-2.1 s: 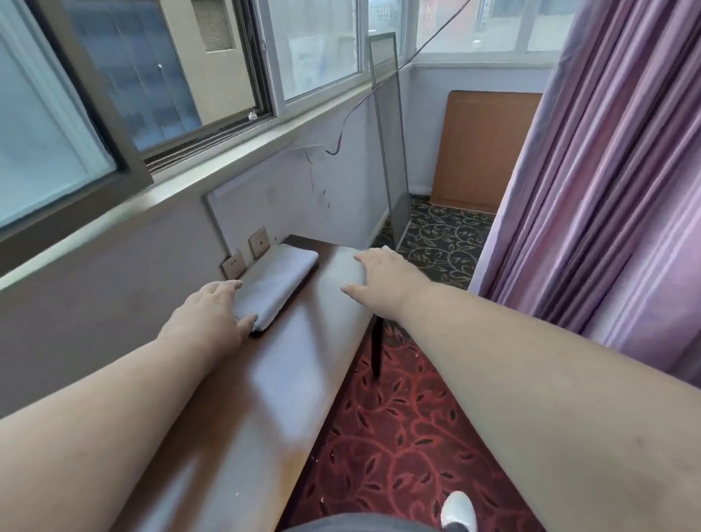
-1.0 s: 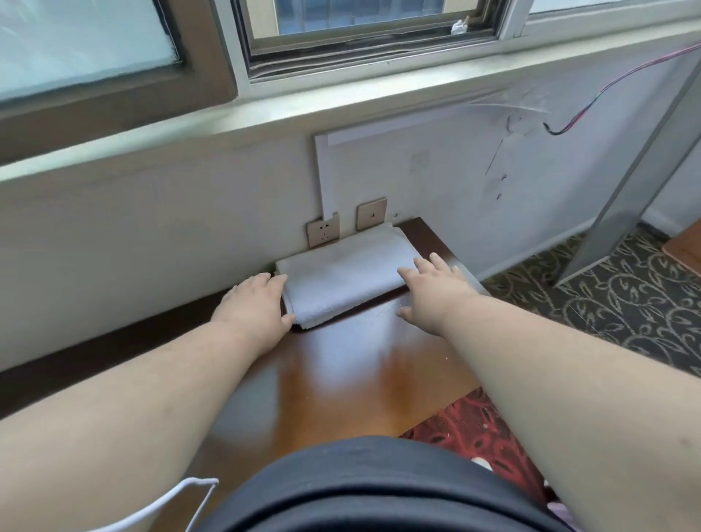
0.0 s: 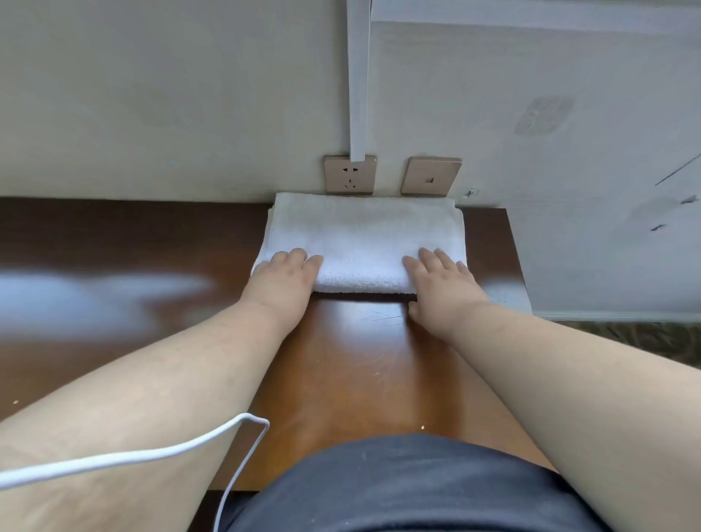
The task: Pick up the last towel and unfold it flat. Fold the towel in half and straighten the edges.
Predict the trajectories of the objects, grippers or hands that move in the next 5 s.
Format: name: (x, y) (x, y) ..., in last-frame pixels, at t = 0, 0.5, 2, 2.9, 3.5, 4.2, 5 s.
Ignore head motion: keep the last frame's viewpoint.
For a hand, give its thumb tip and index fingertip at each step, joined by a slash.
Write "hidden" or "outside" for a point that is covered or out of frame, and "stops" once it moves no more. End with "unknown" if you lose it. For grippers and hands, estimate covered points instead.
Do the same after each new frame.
white folded towel: (364, 243) (349, 234) outside hidden outside outside outside
left hand: (303, 287)/(314, 253) (252, 268)/(281, 231) unknown
right hand: (418, 301)/(409, 256) (436, 258)/(410, 234) outside unknown

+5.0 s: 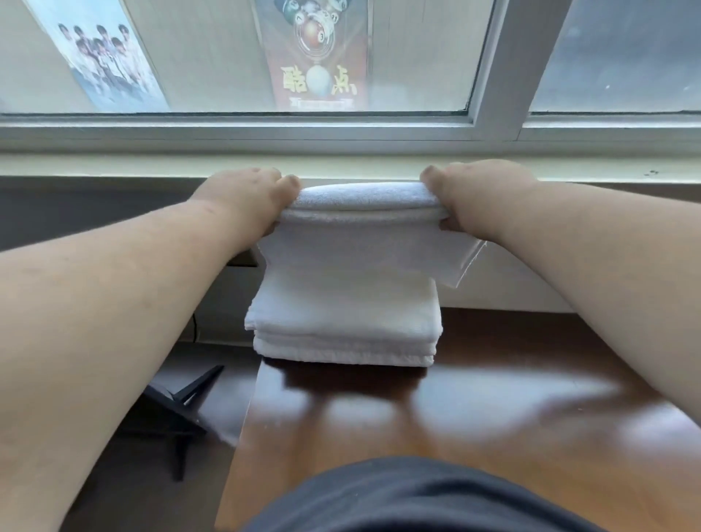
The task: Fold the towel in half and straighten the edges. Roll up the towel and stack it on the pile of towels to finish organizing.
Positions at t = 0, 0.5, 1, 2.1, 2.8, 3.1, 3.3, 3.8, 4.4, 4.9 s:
white folded towel: (364, 227) (344, 237) (353, 288) (352, 290) (357, 298) (357, 299) (355, 294) (359, 297) (350, 292) (350, 293)
left hand: (269, 211)/(286, 184) (253, 236)/(283, 208) (278, 326)/(289, 295) (284, 270)/(266, 282) (298, 261)/(304, 236) (302, 271)/(306, 253) (292, 257)/(295, 255) (296, 260)/(291, 235) (268, 267)/(255, 266) (270, 272)/(255, 274)
right hand: (442, 215)/(443, 184) (424, 230)/(411, 204) (415, 333)/(412, 302) (422, 265)/(435, 280) (426, 263)/(438, 254) (419, 262)/(429, 258) (420, 249)/(428, 250) (426, 254)/(446, 259) (430, 274)/(436, 276) (424, 266)/(444, 269)

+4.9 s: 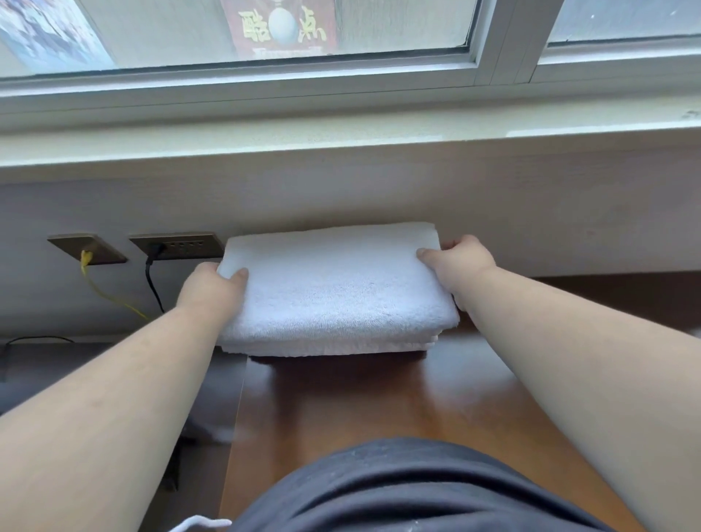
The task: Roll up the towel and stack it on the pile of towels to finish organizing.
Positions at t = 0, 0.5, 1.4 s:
left hand: (241, 265)/(223, 268) (239, 256)/(216, 246) (335, 271)/(321, 239)
right hand: (420, 244)/(441, 245) (419, 243)/(440, 229) (334, 280)/(347, 239)

